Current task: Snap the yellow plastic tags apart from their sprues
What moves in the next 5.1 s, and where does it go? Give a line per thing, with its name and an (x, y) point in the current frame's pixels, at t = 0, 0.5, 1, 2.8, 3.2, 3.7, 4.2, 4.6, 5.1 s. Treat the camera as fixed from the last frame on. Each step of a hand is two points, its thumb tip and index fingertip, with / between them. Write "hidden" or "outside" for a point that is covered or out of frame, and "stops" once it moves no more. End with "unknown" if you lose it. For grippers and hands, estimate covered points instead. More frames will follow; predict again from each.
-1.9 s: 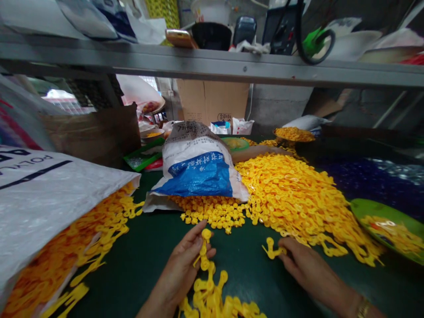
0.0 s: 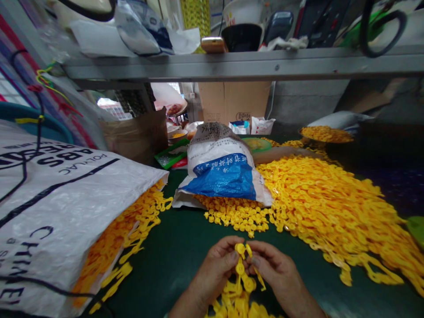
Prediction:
yellow plastic link: (255, 268) (254, 266) (249, 256) hidden hidden hidden hidden hidden hidden
yellow plastic link: hidden hidden hidden hidden (209, 232) (233, 237) (235, 240) (236, 240) (244, 258)
small yellow plastic hub: hidden hidden hidden hidden (265, 243) (256, 243) (245, 243) (243, 249) hidden
left hand: (240, 254)/(241, 242) (240, 254)/(243, 243) (242, 255)/(244, 244) (147, 245)/(151, 238) (208, 234)/(207, 227) (232, 235)/(234, 230) (236, 242)/(237, 237) (236, 241)/(234, 236) (233, 239)/(239, 248)
right hand: (251, 257)/(245, 247) (251, 257)/(243, 247) (251, 258)/(242, 247) (265, 233)/(260, 233) (270, 246)/(265, 248) (266, 253)/(262, 256) (247, 250)/(241, 251) (243, 255)/(243, 267) (255, 249)/(255, 264)

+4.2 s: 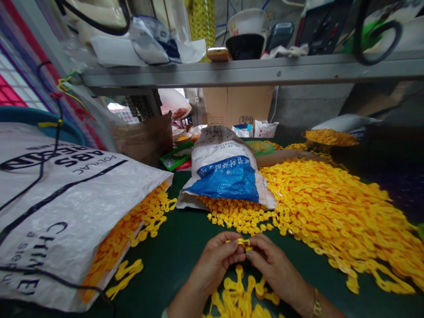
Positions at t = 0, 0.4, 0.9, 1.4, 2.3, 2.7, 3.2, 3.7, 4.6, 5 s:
yellow plastic link: (238, 241) (239, 241) (247, 259) (241, 261) stops
left hand: (239, 243)/(240, 238) (239, 242)/(237, 237) (236, 240)/(242, 249) (243, 254)/(241, 246) (242, 250)/(242, 239) (242, 247)/(242, 238) (241, 246)/(242, 238) (240, 245)/(244, 238) (244, 249)/(244, 237) (243, 249)/(244, 238)
right hand: (249, 251)/(243, 252) (245, 256)/(246, 268) (257, 250)/(258, 265) (252, 241)/(244, 240) (250, 247)/(248, 238) (251, 253)/(248, 233) (248, 251)/(246, 230) (246, 252)/(243, 233) (255, 245)/(251, 236) (253, 246)/(250, 238)

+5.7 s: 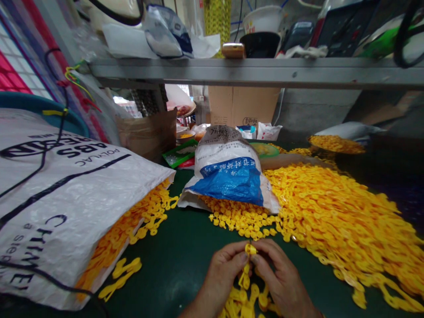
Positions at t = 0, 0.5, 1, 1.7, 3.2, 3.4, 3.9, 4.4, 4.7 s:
yellow plastic link: (246, 269) (246, 271) (250, 278) (244, 269) (245, 267) (244, 267) (244, 267) (246, 275) (259, 292)
small yellow plastic hub: (252, 250) (251, 254) (257, 258) (246, 246) (245, 245) (243, 244) (244, 244) (248, 252) (261, 270)
yellow plastic link: hidden hidden hidden hidden (305, 275) (306, 274) (310, 296) (292, 278) (294, 286)
left hand: (249, 255)/(254, 244) (250, 256)/(257, 249) (252, 260)/(258, 250) (246, 247)/(246, 241) (247, 248)/(245, 240) (246, 247)/(244, 239) (247, 248)/(244, 240) (250, 258)/(249, 248) (263, 276)/(263, 264)
right hand: (255, 257)/(250, 249) (255, 262)/(248, 254) (264, 260)/(256, 254) (292, 272)/(285, 270) (313, 291)/(305, 271) (310, 287)/(306, 275) (314, 276)/(321, 291) (301, 280)/(302, 287) (290, 272)/(287, 277)

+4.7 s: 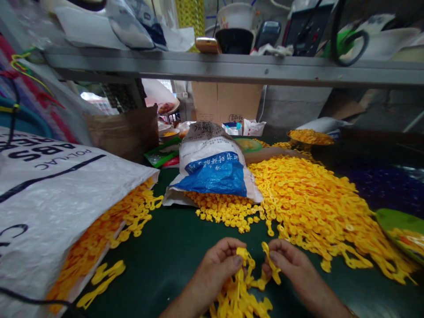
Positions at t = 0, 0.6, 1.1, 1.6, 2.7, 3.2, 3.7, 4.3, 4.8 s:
yellow plastic link: (240, 272) (236, 274) (234, 277) (235, 277) (238, 277) (239, 277) (239, 279) (240, 282) (240, 277)
small yellow plastic hub: (242, 253) (235, 255) (235, 257) (236, 257) (237, 257) (237, 258) (238, 259) (240, 262) (240, 263)
yellow plastic link: (272, 263) (253, 270) (250, 272) (249, 272) (250, 269) (249, 269) (247, 267) stops
left hand: (243, 258)/(244, 248) (235, 258)/(237, 251) (235, 260)/(237, 252) (235, 260)/(236, 252) (237, 261)/(238, 253) (238, 263)/(238, 253) (236, 264)/(239, 255) (239, 268)/(242, 259) (241, 271)/(244, 259)
right hand: (268, 252)/(266, 256) (252, 264)/(245, 255) (247, 265)/(240, 258) (247, 264)/(239, 259) (249, 258)/(244, 253) (247, 260)/(242, 255) (248, 266)/(240, 256) (250, 274)/(241, 259) (250, 276)/(237, 265)

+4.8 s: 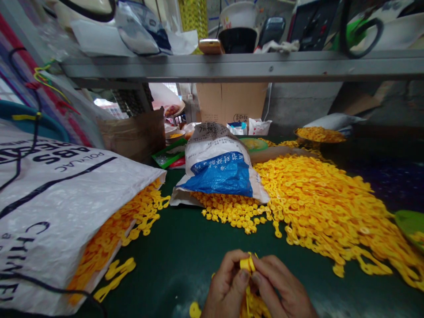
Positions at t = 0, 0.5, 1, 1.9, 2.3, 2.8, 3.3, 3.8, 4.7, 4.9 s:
yellow plastic link: (253, 268) (255, 281) hidden hidden hidden hidden hidden hidden hidden hidden
small yellow plastic hub: hidden hidden hidden (235, 234) (244, 231) (243, 233) (242, 234) (241, 236) (246, 245) (245, 243)
yellow plastic link: hidden hidden hidden (278, 247) (270, 241) (255, 248) (253, 243) (266, 244) (261, 256) (259, 255)
left hand: (247, 272)/(250, 260) (254, 268)/(255, 260) (243, 297)/(244, 300) (238, 237)/(240, 238) (247, 234)/(248, 229) (250, 238)/(252, 243) (242, 236)/(242, 241) (246, 239)/(242, 235) (253, 254)/(250, 237) (252, 253)/(247, 239)
right hand: (256, 277)/(244, 266) (257, 280)/(247, 256) (274, 297)/(261, 291) (286, 248)/(273, 246) (274, 247)/(278, 250) (266, 255)/(264, 264) (256, 245)/(253, 236) (270, 236)/(260, 241) (258, 250)/(248, 244) (256, 251)/(245, 247)

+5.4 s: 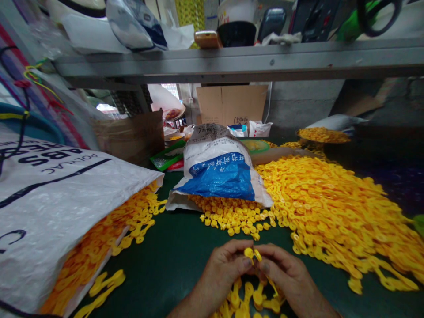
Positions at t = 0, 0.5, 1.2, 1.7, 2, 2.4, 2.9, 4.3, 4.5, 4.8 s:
small yellow plastic hub: (248, 253) (248, 253) (243, 248) (246, 250) (246, 249) (248, 250) (248, 250) (253, 256) (246, 254) (264, 246)
yellow plastic link: (264, 269) (263, 267) (263, 265) (261, 267) (260, 266) (259, 266) (259, 266) (259, 263) (250, 262) (272, 264)
left hand: (254, 261)/(254, 246) (255, 261)/(251, 251) (249, 253)/(246, 246) (246, 251)/(246, 245) (246, 251)/(247, 245) (247, 253)/(248, 247) (246, 252)/(248, 245) (253, 258)/(258, 252) (252, 259)/(257, 254) (190, 237)/(194, 228)
right hand: (260, 262)/(251, 250) (259, 259)/(252, 251) (260, 257)/(253, 245) (259, 260)/(252, 250) (258, 261)/(251, 250) (257, 259)/(250, 250) (258, 259)/(251, 251) (259, 271)/(246, 249) (254, 275)/(244, 249) (265, 251)/(262, 241)

